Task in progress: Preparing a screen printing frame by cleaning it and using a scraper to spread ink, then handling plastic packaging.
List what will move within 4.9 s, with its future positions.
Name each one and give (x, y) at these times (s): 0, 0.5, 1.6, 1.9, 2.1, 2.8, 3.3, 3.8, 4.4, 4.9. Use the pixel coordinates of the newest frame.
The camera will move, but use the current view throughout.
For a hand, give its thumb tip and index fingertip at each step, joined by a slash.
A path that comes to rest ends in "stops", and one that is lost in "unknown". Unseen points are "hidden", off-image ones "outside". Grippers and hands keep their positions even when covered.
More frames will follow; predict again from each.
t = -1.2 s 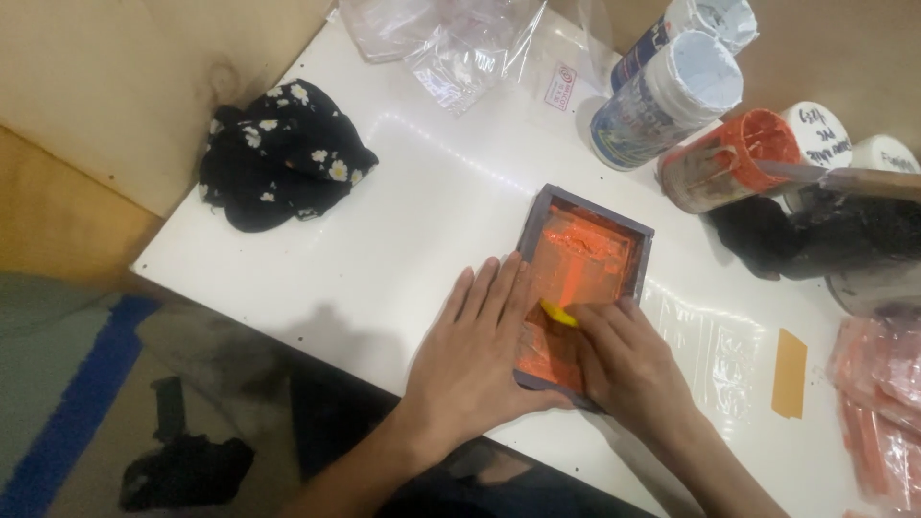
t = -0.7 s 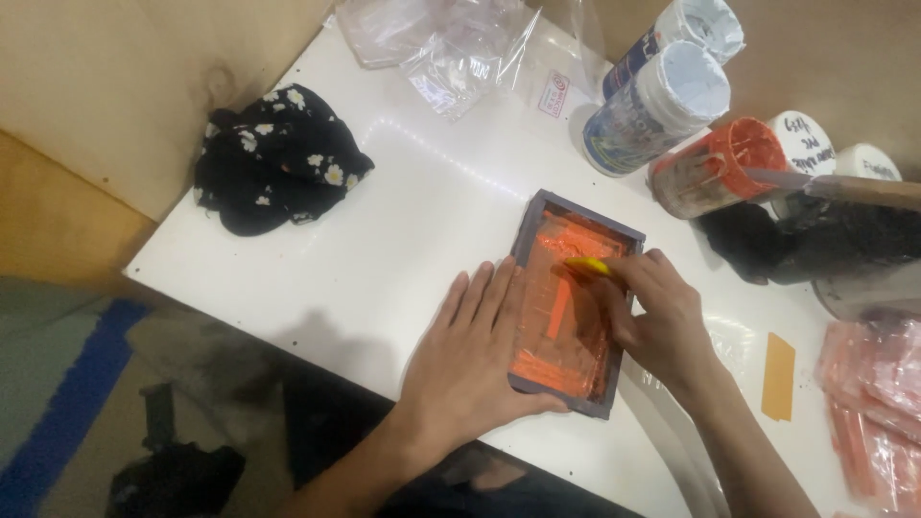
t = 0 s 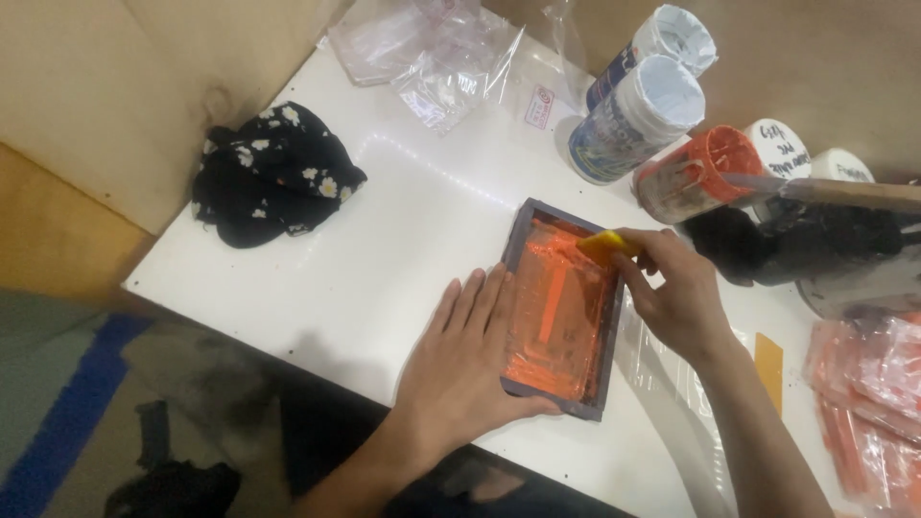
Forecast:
gray screen printing frame with orange mesh: (558, 309) (562, 307) (505, 259) (600, 306) (640, 330) (628, 329) (655, 333) (629, 325) (612, 315) (610, 321)
small yellow scraper: (602, 246) (593, 230) (527, 160) (627, 215) (663, 242) (650, 250) (650, 250) (645, 284) (605, 347) (614, 308)
left hand: (565, 409)/(511, 274) (569, 404)/(513, 274) (445, 287)/(424, 274) (543, 322)/(523, 305) (580, 344)/(568, 328) (583, 346)/(576, 334) (654, 436)/(618, 304) (634, 432)/(605, 302) (631, 427)/(581, 293) (631, 429)/(580, 294)
right hand: (615, 266)/(609, 244) (636, 240)/(643, 193) (686, 299)/(664, 272) (749, 297)/(728, 273) (717, 303)/(704, 278) (685, 306)/(676, 274) (670, 272)/(679, 226) (653, 296)/(651, 283) (621, 385)/(616, 339) (630, 333)/(622, 308)

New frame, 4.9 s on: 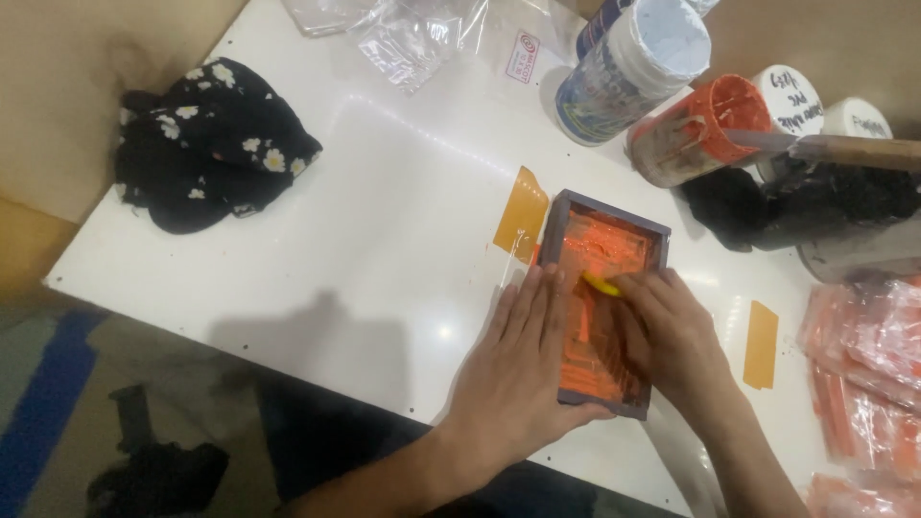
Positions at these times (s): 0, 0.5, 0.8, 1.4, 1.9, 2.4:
gray screen printing frame with orange mesh: (596, 302) (605, 304) (604, 303) (607, 303) (611, 308) (620, 307)
small yellow scraper: (602, 285) (615, 277) (592, 351) (598, 318) (645, 227) (639, 222)
left hand: (617, 415)/(562, 274) (616, 417)/(567, 279) (614, 414)/(569, 278) (615, 416)/(570, 279) (619, 419)/(572, 277) (605, 353)/(562, 285)
right hand: (618, 311)/(610, 285) (628, 305)/(617, 278) (603, 374)/(602, 341) (605, 344)/(607, 313) (664, 241)/(657, 204) (730, 261)/(722, 219)

